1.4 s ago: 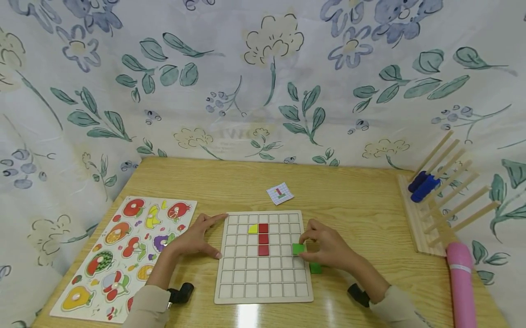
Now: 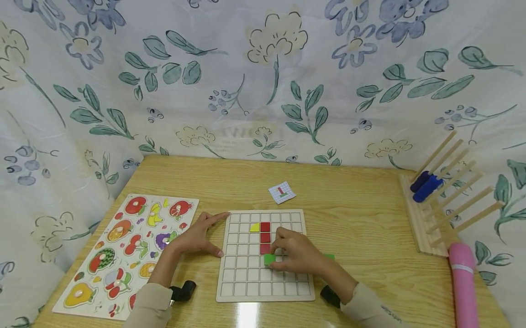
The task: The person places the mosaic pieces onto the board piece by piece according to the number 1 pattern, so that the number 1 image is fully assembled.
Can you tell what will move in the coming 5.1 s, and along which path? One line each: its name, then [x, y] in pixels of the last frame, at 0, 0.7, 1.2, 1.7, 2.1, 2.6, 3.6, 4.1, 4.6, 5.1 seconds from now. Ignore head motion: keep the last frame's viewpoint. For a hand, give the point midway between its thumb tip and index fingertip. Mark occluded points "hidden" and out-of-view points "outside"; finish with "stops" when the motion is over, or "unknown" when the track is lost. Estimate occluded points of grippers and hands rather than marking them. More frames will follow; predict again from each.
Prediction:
green square mosaic tile: [270, 260] [256, 261] stops
green square mosaic tile: [317, 269] [317, 269] [317, 269] [317, 269] [317, 269] [317, 269] [316, 269] [317, 266] [308, 260] [293, 259]
right hand: [265, 262] [253, 264] [250, 264] [250, 262] [276, 253] [309, 256] [310, 270] [311, 267] [303, 262] [288, 262]

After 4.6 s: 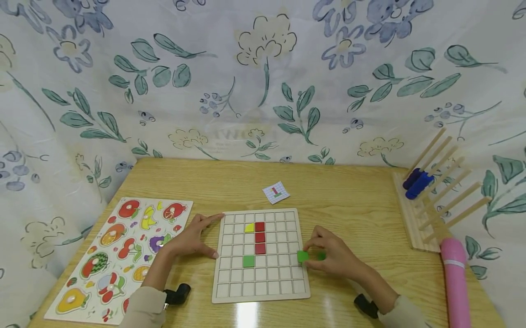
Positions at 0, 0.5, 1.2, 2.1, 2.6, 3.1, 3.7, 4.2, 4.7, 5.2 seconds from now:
green square mosaic tile: [302, 257] [287, 257] [271, 257] [260, 261] stops
green square mosaic tile: [323, 256] [323, 256] [323, 256] [323, 256] [323, 256] [323, 256] [323, 256] [325, 256] [324, 256] [311, 255]
right hand: [298, 259] [283, 260] [265, 261] [255, 262] [279, 252] [308, 254] [315, 258] [319, 259] [319, 259] [308, 258]

